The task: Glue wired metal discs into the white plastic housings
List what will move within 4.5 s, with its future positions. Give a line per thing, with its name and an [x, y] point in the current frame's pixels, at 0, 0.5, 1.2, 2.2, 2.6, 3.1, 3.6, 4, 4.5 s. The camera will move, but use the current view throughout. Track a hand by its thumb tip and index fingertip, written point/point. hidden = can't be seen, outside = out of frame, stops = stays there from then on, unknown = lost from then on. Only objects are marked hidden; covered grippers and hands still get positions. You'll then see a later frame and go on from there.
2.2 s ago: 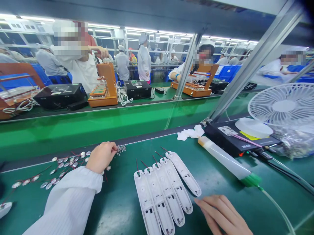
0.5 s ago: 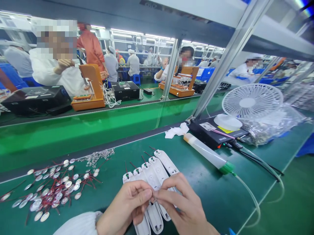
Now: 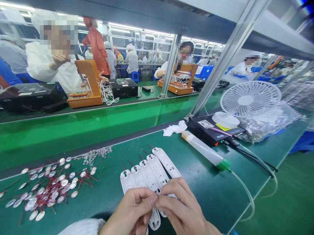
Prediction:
small metal spring contact: [158, 198] [190, 185] [179, 185] [180, 185] [183, 185] [177, 185] [183, 183] [180, 185] [177, 185]
left hand: [160, 195]/[157, 208] [171, 176]/[175, 166] [170, 176]/[175, 167] [169, 177]/[174, 167] [171, 181]/[177, 170] [172, 184]/[176, 191] [172, 183]/[175, 177] [173, 181]/[176, 169] [173, 181]/[175, 169]
right hand: [163, 200]/[157, 209] [195, 185]/[189, 185] [186, 187]/[179, 187] [184, 185]/[180, 187] [185, 182]/[185, 188] [180, 185]/[178, 186] [187, 185]/[182, 188] [184, 188]/[178, 188] [187, 194]/[176, 187]

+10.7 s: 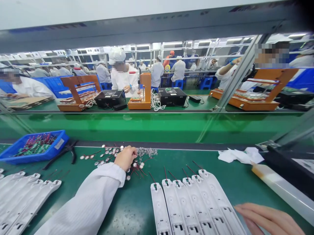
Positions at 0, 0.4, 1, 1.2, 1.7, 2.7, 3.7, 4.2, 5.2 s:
tangled small metal spring contacts: hidden [150, 164] [181, 193] [178, 194] [184, 195] [185, 199] [186, 197] [187, 197] [186, 193]
left hand: [139, 154]/[137, 151] [151, 161]/[148, 164] [182, 193]/[175, 194] [184, 196]/[175, 197] [182, 193]/[178, 197] [186, 198]/[183, 206] [181, 193]/[183, 205] [178, 190]/[182, 199] [190, 192]/[182, 198]

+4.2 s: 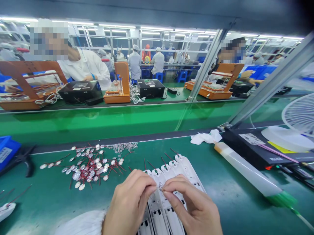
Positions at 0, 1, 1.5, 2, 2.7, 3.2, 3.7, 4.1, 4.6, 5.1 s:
tangled small metal spring contacts: [160, 187] [159, 185] [158, 183] [159, 184] [159, 182] [160, 188] [157, 185] [158, 181] [159, 189] [159, 188]
left hand: [152, 183]/[157, 190] [161, 184]/[156, 191] [159, 180]/[154, 189] [161, 181]/[155, 188] [154, 183]/[159, 188] [162, 189]/[157, 192] [156, 179]/[152, 184] [157, 182]/[152, 186] [160, 189]/[156, 193] [156, 186]/[155, 189]
right hand: [167, 190]/[164, 195] [162, 184]/[160, 183] [164, 185]/[164, 190] [163, 183]/[160, 185] [159, 177]/[160, 184] [155, 178]/[159, 189] [160, 180]/[159, 197] [163, 182]/[155, 179] [160, 183]/[153, 189] [160, 189]/[154, 198]

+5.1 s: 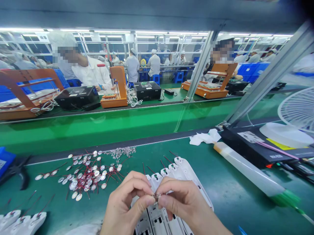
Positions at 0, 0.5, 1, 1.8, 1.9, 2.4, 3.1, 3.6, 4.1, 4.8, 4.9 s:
tangled small metal spring contacts: [156, 196] [157, 198] [160, 198] [156, 197] [160, 200] [155, 201] [159, 197] [161, 198] stops
left hand: [153, 194]/[153, 198] [155, 192]/[156, 198] [158, 198]/[157, 204] [156, 195]/[155, 200] [158, 196]/[156, 202] [155, 190]/[154, 196] [156, 194]/[155, 200] [158, 195]/[158, 201] [161, 198]/[157, 202] [168, 206]/[163, 203] [167, 204]/[162, 206]
right hand: [158, 198]/[153, 207] [162, 200]/[150, 196] [161, 191]/[151, 194] [165, 206]/[153, 202] [164, 201]/[154, 195] [162, 208]/[150, 208] [162, 199]/[152, 200] [167, 198]/[155, 191] [167, 197]/[157, 195] [171, 199]/[163, 201] [170, 198]/[162, 202]

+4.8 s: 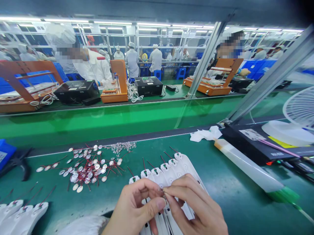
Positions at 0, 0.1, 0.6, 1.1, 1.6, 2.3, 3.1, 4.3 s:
tangled small metal spring contacts: [163, 192] [162, 191] [163, 192] [164, 196] [167, 197] [168, 206] hidden hidden
left hand: [168, 199]/[163, 196] [167, 197]/[162, 199] [163, 195]/[159, 206] [167, 200]/[161, 211] [170, 201]/[164, 215] [168, 204]/[159, 214] [168, 198]/[158, 220] [170, 195]/[160, 219]
right hand: [171, 192]/[163, 194] [170, 192]/[162, 195] [171, 193]/[165, 197] [174, 202]/[163, 201] [176, 198]/[166, 194] [177, 202]/[170, 211] [172, 207]/[164, 215] [176, 207]/[164, 210]

